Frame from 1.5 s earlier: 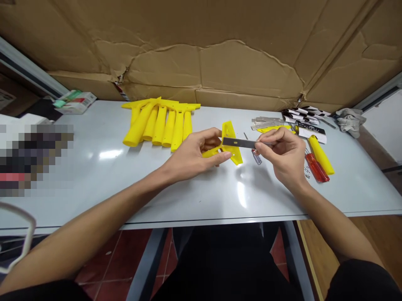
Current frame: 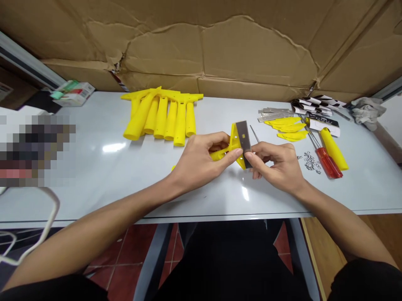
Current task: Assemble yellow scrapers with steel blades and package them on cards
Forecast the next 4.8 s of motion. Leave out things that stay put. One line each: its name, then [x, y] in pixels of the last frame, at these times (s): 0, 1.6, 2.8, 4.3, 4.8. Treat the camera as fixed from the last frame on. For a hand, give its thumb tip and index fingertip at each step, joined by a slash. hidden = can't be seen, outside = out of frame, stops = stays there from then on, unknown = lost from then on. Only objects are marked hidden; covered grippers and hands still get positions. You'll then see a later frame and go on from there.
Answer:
yellow scraper handle: [217, 155] [209, 146] [205, 153] [209, 154] [208, 153]
steel scraper blade: [244, 145] [232, 139] [232, 145] [236, 147] [236, 147]
yellow clamp plate: hidden [290, 132] [258, 147] [269, 131] [258, 143]
left hand: [246, 150]/[236, 153] [236, 141]/[225, 143] [232, 146]/[224, 147] [232, 149]/[230, 148] [231, 150]/[230, 149]
right hand: [246, 159]/[248, 161] [293, 137]/[287, 129] [260, 151]/[257, 124] [265, 135]/[266, 132] [259, 146]/[256, 142]

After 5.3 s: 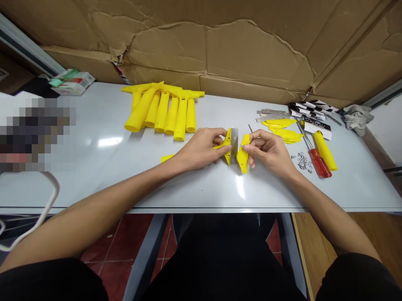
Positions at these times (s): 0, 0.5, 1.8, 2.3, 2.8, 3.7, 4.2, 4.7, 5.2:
yellow scraper handle: [207, 150] [212, 153] [217, 152] [217, 152] [216, 156] [217, 149] [203, 143] [201, 143] [218, 146]
steel scraper blade: [234, 145] [236, 148] [244, 150] [242, 145] [243, 143] [242, 137] [248, 141] [247, 161] [249, 143]
yellow clamp plate: [243, 154] [239, 152] [238, 150] [236, 146] [236, 143] [236, 139] [240, 141] [241, 160] [241, 143]
small metal screw: hidden hidden hidden hidden hidden hidden hidden [282, 147] [250, 129]
left hand: [231, 149]/[231, 147] [234, 152]/[234, 152] [241, 154]/[234, 155] [239, 150]/[232, 153] [242, 149]/[234, 151] [241, 145]/[231, 145] [232, 146]/[232, 144] [226, 162]/[236, 164] [241, 146]/[228, 162]
right hand: [243, 151]/[245, 145] [238, 151]/[240, 132] [243, 147]/[242, 146] [242, 149]/[240, 143] [243, 150]/[238, 143] [238, 156]/[240, 155] [291, 151]/[293, 151] [283, 147]/[283, 149] [251, 130]/[251, 125]

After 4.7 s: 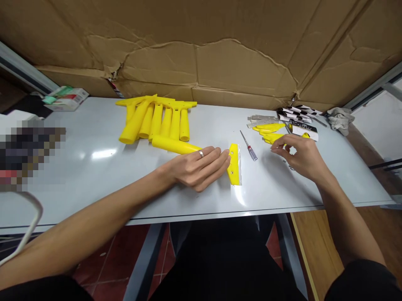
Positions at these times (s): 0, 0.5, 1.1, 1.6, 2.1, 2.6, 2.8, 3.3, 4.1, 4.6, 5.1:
yellow scraper handle: [194, 150] [210, 152] [190, 147] [194, 151] [206, 159] [204, 156] [205, 153] [207, 153] [201, 147] [207, 156] [206, 161]
steel scraper blade: [240, 165] [238, 148] [241, 163] [241, 165] [240, 149] [242, 149] [240, 149] [235, 144] [227, 138] [234, 146] [237, 148]
yellow clamp plate: [234, 164] [231, 148] [234, 161] [234, 162] [233, 149] [234, 150] [232, 149] [230, 145] [222, 139] [228, 149] [230, 154]
small metal screw: [272, 150] [239, 135] [232, 164] [231, 160] [232, 155] [227, 164] [225, 168] [220, 177] [219, 177] [231, 152] [228, 154]
left hand: [219, 167]/[229, 168] [231, 151]/[220, 167] [220, 163]/[229, 161] [224, 163]/[232, 160] [229, 155]/[228, 162] [226, 155]/[231, 154] [226, 154]/[230, 155] [225, 152]/[228, 143] [220, 144]/[218, 136] [230, 153]/[227, 145] [232, 157]/[231, 150]
right hand: [273, 150]/[273, 151] [238, 136]/[240, 131] [237, 166]/[232, 163] [241, 164]/[231, 163] [231, 156]/[233, 138] [232, 155]/[236, 141] [232, 158]/[235, 143] [231, 152]/[235, 138] [220, 177]/[221, 175] [233, 153]/[232, 151] [231, 154]/[230, 152]

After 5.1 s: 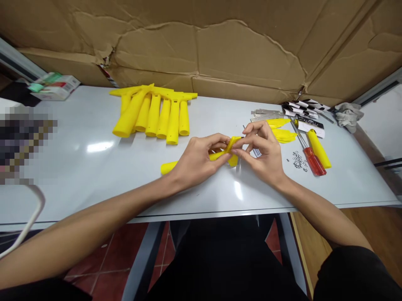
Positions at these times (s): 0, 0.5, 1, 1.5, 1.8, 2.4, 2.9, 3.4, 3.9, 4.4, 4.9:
yellow scraper handle: [207, 158] [209, 157] [195, 150] [195, 146] [197, 144] [198, 145] [190, 139] [191, 137] stops
steel scraper blade: [241, 144] [244, 146] [241, 150] [239, 154] [241, 157] [241, 158] [238, 149] stops
small clear-handled screwdriver: [254, 146] [254, 146] [254, 146] [262, 128] [271, 133] [264, 142] [245, 129] [226, 135] [243, 137] [255, 126] [250, 120]
small metal screw: [232, 150] hidden hidden hidden [234, 162] [234, 164] [229, 154] [229, 153] [230, 154] [228, 153] [228, 151]
left hand: [235, 154]/[235, 147] [230, 154]/[233, 148] [231, 153]/[232, 150] [224, 153]/[227, 157] [225, 159]/[221, 162] [227, 159]/[225, 164] [220, 149]/[220, 154] [222, 149]/[217, 152] [225, 149]/[226, 147] [223, 145]/[226, 146] [223, 146]/[229, 141]
right hand: [235, 151]/[234, 149] [235, 154]/[242, 143] [249, 147]/[247, 145] [265, 128]/[266, 126] [287, 114]/[280, 119] [272, 125]/[266, 128] [233, 100]/[241, 100] [224, 114]/[213, 90] [224, 125]/[210, 117] [244, 110]/[240, 111] [233, 109]/[226, 99]

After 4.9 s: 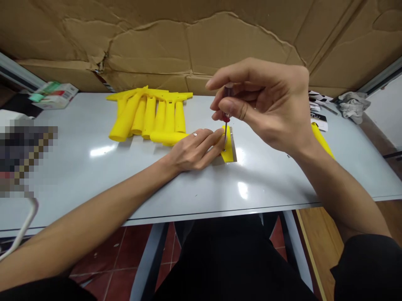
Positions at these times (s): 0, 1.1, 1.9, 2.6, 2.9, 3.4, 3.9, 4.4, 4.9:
yellow scraper handle: [187, 139] [187, 140] [187, 141] [191, 139] [186, 142] [184, 144] [192, 149] [183, 143] [185, 147]
steel scraper blade: [234, 145] [234, 146] [232, 149] [235, 152] [233, 157] [226, 154] [235, 168] [234, 165] [235, 155]
yellow clamp plate: [227, 145] [228, 146] [226, 149] [228, 152] [226, 155] [220, 151] [229, 165] [228, 163] [229, 153]
small clear-handled screwdriver: [226, 119] [225, 118] [226, 125] [232, 130] [233, 124] [240, 119] [242, 131] [238, 128] [230, 125]
small metal screw: [224, 150] [225, 151] [223, 154] [226, 156] [224, 154] hidden hidden hidden [227, 160]
left hand: [219, 145]/[224, 140] [220, 147]/[226, 142] [220, 151]/[226, 144] [220, 148]/[230, 143] [222, 160]/[229, 148] [215, 150]/[211, 152] [225, 170]/[221, 166] [223, 161]/[217, 160] [220, 154]/[236, 154]
right hand: [216, 107]/[209, 97] [216, 108]/[199, 86] [222, 112]/[211, 103] [234, 123]/[238, 129] [236, 122]/[237, 123] [241, 116]/[239, 120] [245, 126]/[241, 131] [237, 120]/[222, 115] [231, 108]/[218, 91]

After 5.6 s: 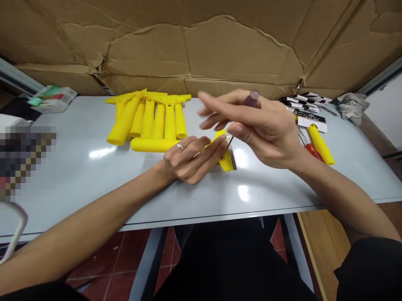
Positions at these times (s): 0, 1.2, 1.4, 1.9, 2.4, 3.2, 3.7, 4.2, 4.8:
yellow scraper handle: [177, 146] [180, 146] [180, 146] [179, 144] [173, 136] [177, 141] [183, 140] [184, 147] [180, 147]
steel scraper blade: [232, 156] [233, 160] [233, 158] [232, 151] [225, 131] [229, 139] [234, 142] [237, 155] [235, 162]
yellow clamp plate: [225, 154] [227, 158] [228, 158] [225, 148] [218, 133] [222, 140] [228, 143] [229, 156] [228, 160]
small clear-handled screwdriver: [240, 124] [220, 138] [217, 140] [225, 134] [255, 144] [245, 141] hidden hidden hidden
small metal screw: [222, 159] hidden hidden hidden [219, 146] [222, 154] [226, 157] [227, 167] [226, 171]
small metal screw: hidden hidden hidden hidden hidden hidden hidden [266, 152] [227, 148]
left hand: [214, 151]/[231, 156] [220, 157]/[231, 152] [220, 158]/[232, 155] [221, 151]/[228, 145] [207, 135]/[223, 136] [214, 146]/[227, 148] [211, 141]/[232, 141] [215, 153]/[231, 154] [220, 158]/[218, 158]
right hand: [228, 127]/[191, 112] [222, 129]/[200, 100] [218, 138]/[196, 123] [224, 126]/[211, 124] [224, 133]/[233, 140] [223, 146]/[234, 153] [295, 148]/[295, 147] [263, 151]/[264, 148] [221, 149]/[229, 148]

